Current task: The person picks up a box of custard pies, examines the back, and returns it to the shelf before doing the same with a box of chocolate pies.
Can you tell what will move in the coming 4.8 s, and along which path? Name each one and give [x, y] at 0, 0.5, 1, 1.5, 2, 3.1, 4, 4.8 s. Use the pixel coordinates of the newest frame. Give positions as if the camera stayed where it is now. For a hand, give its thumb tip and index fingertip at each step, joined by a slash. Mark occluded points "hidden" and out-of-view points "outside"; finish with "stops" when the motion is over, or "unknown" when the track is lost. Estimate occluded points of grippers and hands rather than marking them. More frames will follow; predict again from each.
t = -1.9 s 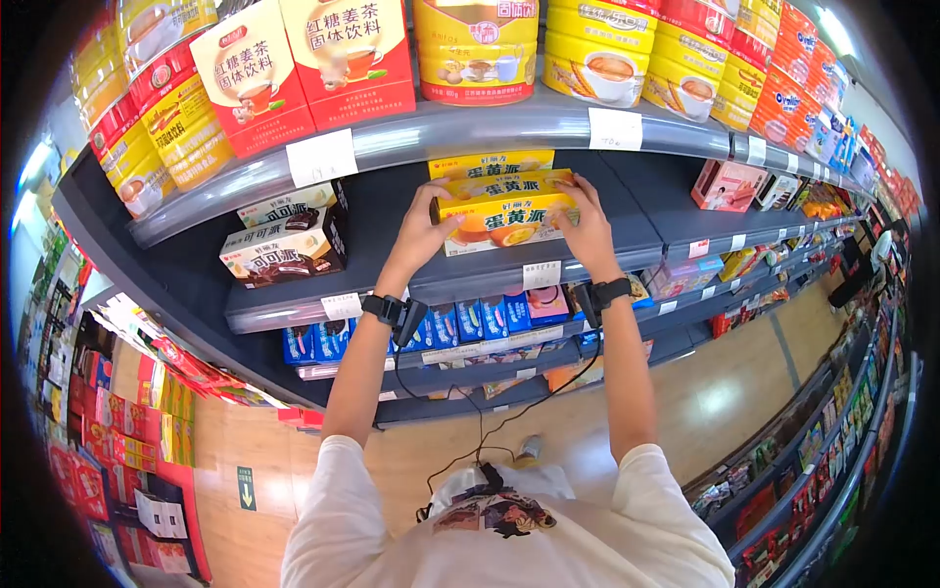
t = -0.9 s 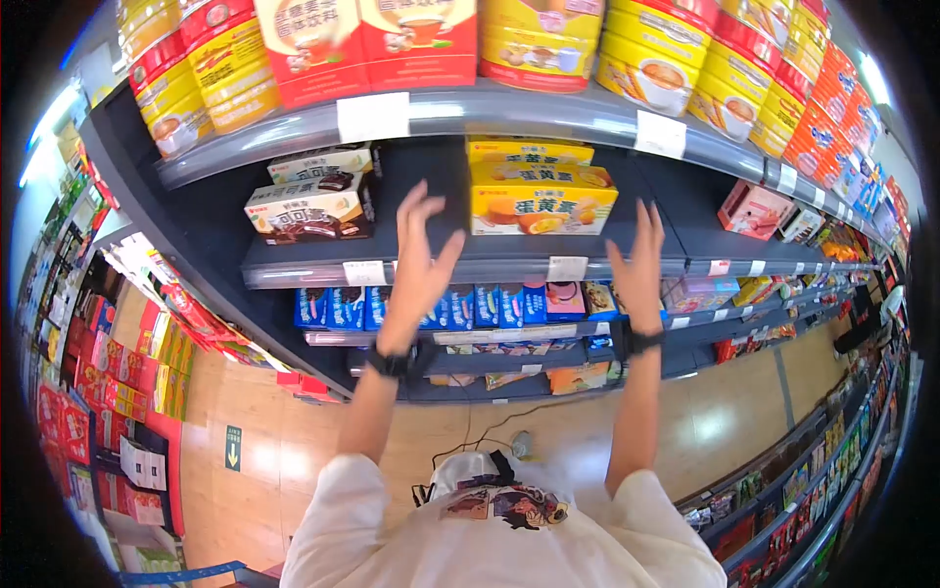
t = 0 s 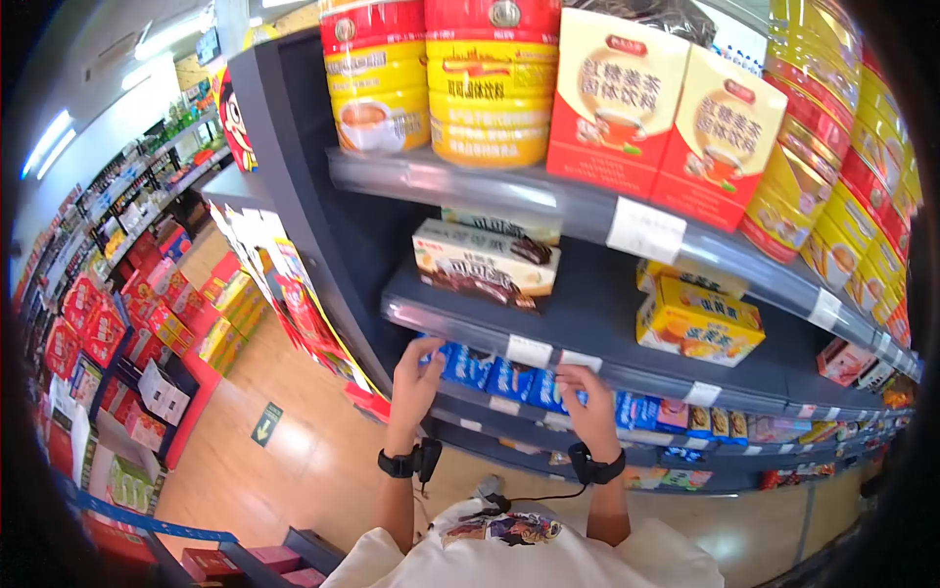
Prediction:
brown and cream chocolate pie box: [485, 266] [484, 278] [492, 281] [503, 276] [508, 275] [589, 303] [609, 275] [630, 283]
left hand: [441, 356]/[439, 342] [447, 263]/[431, 249] [456, 283]/[430, 265] [455, 285]/[432, 264] [455, 287]/[438, 259] [496, 331]/[502, 294] [602, 290]/[611, 248] [636, 284]/[641, 251]
right hand: [562, 387]/[563, 370] [565, 314]/[586, 285] [552, 317]/[569, 290] [552, 313]/[576, 304] [554, 320]/[576, 312] [621, 341]/[659, 312] [605, 320]/[628, 293] [582, 330]/[585, 316]

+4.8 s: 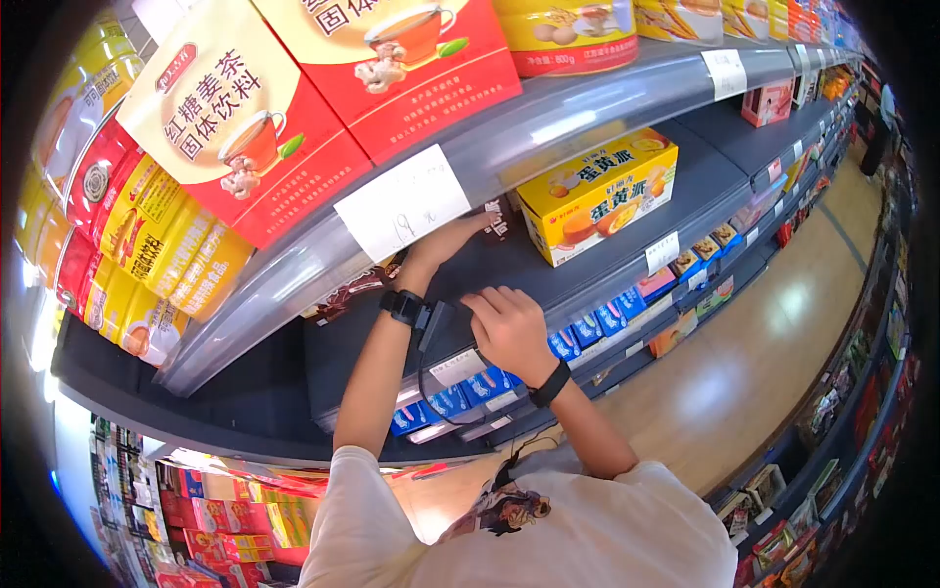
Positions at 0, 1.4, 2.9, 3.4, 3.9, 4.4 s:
brown and cream chocolate pie box: [495, 219] [511, 213] [515, 207] [497, 219] [512, 207] hidden
left hand: [498, 219]/[479, 181] [517, 209]/[493, 164] [511, 197]/[517, 148] [500, 193]/[491, 161] [520, 170]/[509, 143] [542, 167]/[531, 145]
right hand: [480, 315]/[470, 301] [483, 318]/[472, 308] [484, 326]/[482, 318] stops

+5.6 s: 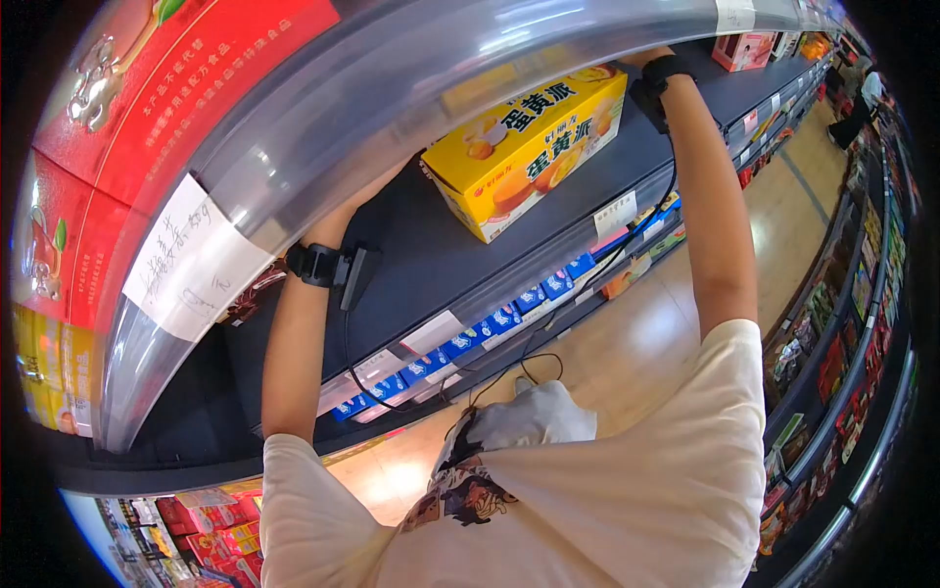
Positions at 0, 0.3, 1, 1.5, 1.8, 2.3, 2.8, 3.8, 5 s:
yellow custard pie box: [529, 151] [529, 151] [529, 151] [529, 151] [529, 151] [529, 151] [529, 151] [554, 135] [573, 127]
brown and cream chocolate pie box: hidden hidden hidden hidden [418, 180] [391, 215] [390, 244] [432, 215] [464, 193]
left hand: [425, 135]/[410, 99] [437, 124]/[423, 90] [450, 121]/[428, 85] [444, 121]/[427, 82] [421, 137]/[413, 113] [402, 180]/[389, 122] [409, 257]/[379, 187] [454, 219]/[399, 158] [482, 193]/[431, 140]
right hand: [564, 40]/[560, 24] [566, 42]/[562, 26] [582, 48]/[577, 23] [618, 60]/[621, 36] [652, 122]/[659, 93] [399, 220]/[399, 173] [412, 275]/[401, 233] [612, 100]/[617, 74] [664, 138]/[686, 109]

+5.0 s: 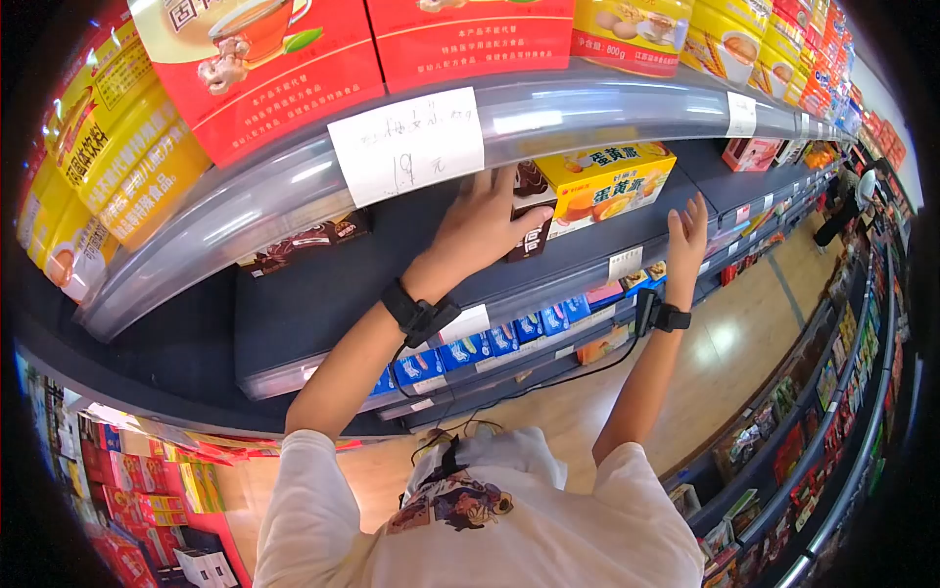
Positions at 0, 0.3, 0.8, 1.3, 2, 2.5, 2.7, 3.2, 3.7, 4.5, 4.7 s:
brown and cream chocolate pie box: [529, 210] [529, 210] [523, 212] [507, 215] [476, 209] [452, 228] [472, 229] [403, 276] [302, 307] stops
left hand: [543, 213]/[514, 164] [543, 212]/[515, 166] [536, 215]/[507, 169] [515, 221]/[483, 169] [497, 266]/[494, 208] [303, 329]/[285, 278] [285, 340]/[264, 305] [294, 332]/[269, 302] [249, 324]/[246, 302] [247, 322]/[242, 305] [250, 329]/[233, 298]
right hand: [672, 210]/[693, 191] [660, 229]/[669, 212] [661, 230]/[662, 220] [644, 270]/[645, 252] [481, 243]/[505, 182] [500, 255]/[517, 202] [515, 239]/[538, 201] [466, 267]/[493, 208] [368, 266]/[380, 261] [380, 270]/[392, 260] [378, 267]/[390, 255]

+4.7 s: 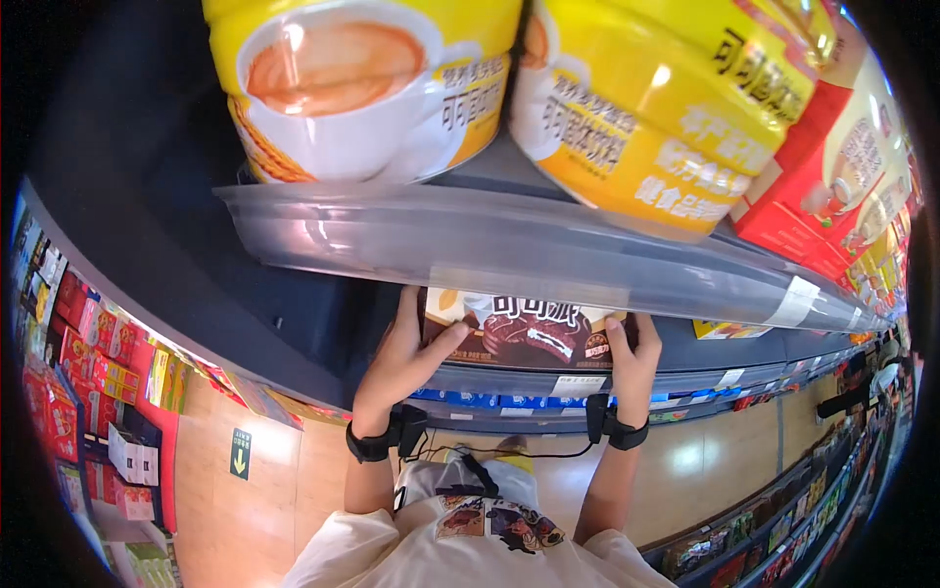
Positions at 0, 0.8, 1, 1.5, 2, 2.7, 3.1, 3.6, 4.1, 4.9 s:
brown and cream chocolate pie box: [526, 326] [542, 387] [620, 362] [625, 369] [609, 385] [551, 424] [541, 422] [545, 386] stops
left hand: [460, 322]/[433, 269] [521, 527]/[470, 389] [591, 483]/[626, 413] [544, 382]/[528, 297] [524, 370]/[515, 278] [505, 413]/[497, 350] [499, 407]/[485, 355] [500, 374]/[476, 339] [500, 368]/[470, 326] [497, 370]/[469, 329]
right hand: [613, 318]/[617, 309] [520, 407]/[594, 357] [572, 414]/[628, 372] [620, 444]/[664, 401] [611, 492]/[689, 403] [595, 509]/[611, 350] [575, 502]/[596, 347] [538, 376]/[553, 316] [529, 344]/[542, 308] [539, 321]/[536, 305]

